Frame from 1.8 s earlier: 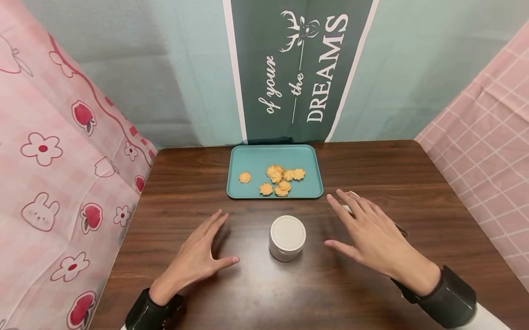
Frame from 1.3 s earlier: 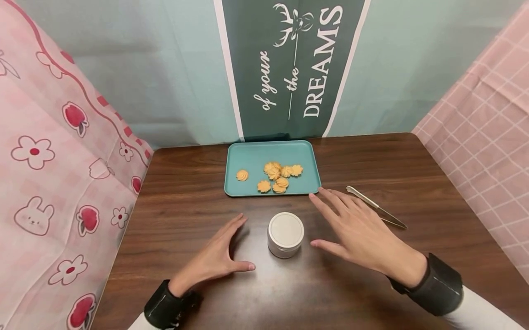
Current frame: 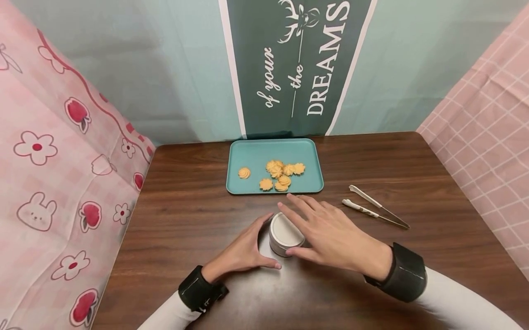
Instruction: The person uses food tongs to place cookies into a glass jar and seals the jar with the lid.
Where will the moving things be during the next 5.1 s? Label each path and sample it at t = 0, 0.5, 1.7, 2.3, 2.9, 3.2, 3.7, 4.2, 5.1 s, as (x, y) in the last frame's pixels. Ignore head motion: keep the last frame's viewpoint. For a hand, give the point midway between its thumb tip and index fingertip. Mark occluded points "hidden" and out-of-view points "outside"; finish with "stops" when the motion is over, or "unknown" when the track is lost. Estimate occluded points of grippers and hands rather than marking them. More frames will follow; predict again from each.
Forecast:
left hand: (282, 240) (289, 236) (294, 237) (296, 236) (297, 236) (297, 237) (297, 236) (296, 237) (296, 243)
right hand: (287, 231) (281, 236) (282, 239) (281, 238) (281, 238) (282, 239) (281, 238) (282, 238) (284, 245)

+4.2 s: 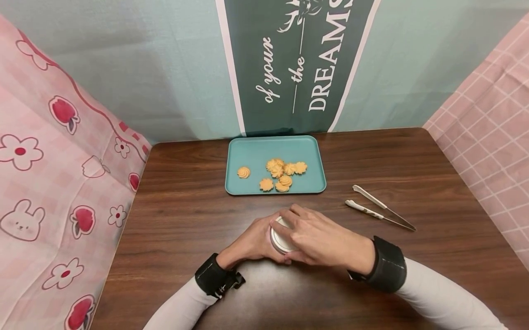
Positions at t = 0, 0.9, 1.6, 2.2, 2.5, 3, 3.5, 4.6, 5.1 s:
right hand: (284, 244) (286, 251) (289, 254) (284, 244) (286, 243) (288, 245) (289, 248) (293, 251) (295, 251)

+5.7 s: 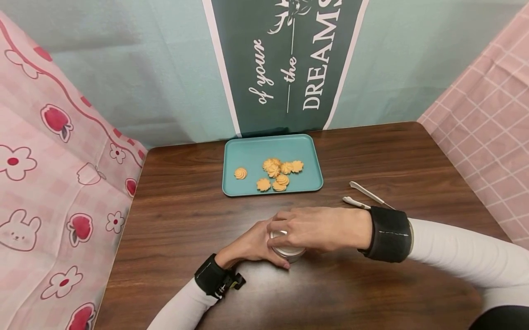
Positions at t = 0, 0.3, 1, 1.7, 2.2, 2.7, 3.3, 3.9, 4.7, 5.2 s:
right hand: (294, 250) (290, 252) (282, 248) (287, 249) (287, 251) (293, 251) (293, 251) (288, 254) (281, 249) (286, 251)

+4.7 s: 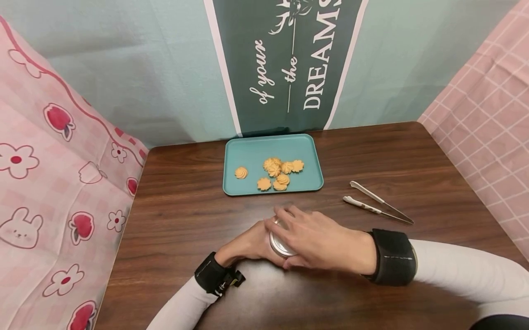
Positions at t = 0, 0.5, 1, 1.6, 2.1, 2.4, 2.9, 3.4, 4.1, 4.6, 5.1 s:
round cream jar lid: (287, 237) (287, 238) (286, 238) (287, 238) (290, 233) (295, 228) (315, 217) (327, 215) (333, 221) (328, 226) (326, 234)
right hand: (281, 248) (286, 250) (290, 252) (291, 252) (293, 245) (298, 238) (314, 226) (327, 222) (332, 229) (330, 235) (327, 242)

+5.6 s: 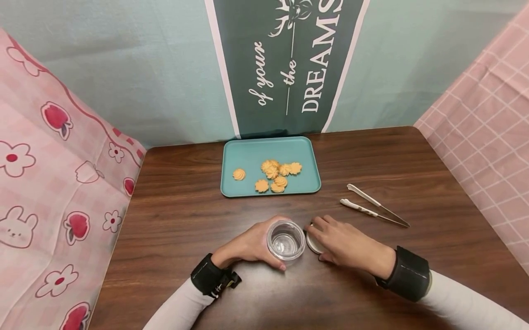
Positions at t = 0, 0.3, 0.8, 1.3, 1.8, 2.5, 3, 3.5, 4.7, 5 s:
right hand: (321, 247) (319, 248) (317, 247) (314, 238) (332, 218) (360, 207) (375, 211) (391, 215) (395, 217) (391, 215)

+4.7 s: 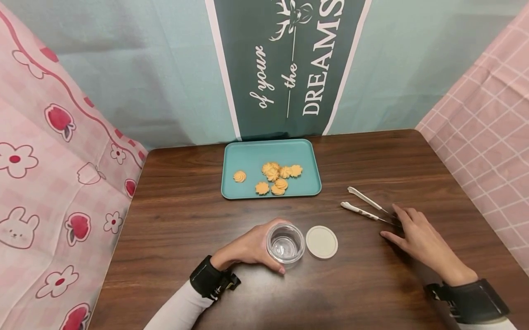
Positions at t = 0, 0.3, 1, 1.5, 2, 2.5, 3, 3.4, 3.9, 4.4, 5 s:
white-tipped metal food tongs: (374, 210) (374, 210) (374, 210) (375, 209) (376, 209) (378, 208) (379, 208) (379, 208) (378, 205) (366, 192) (356, 189)
right hand: (396, 220) (391, 218) (392, 219) (395, 218) (399, 221) (403, 219) (405, 220) (401, 219) (398, 214) (386, 200) (375, 196)

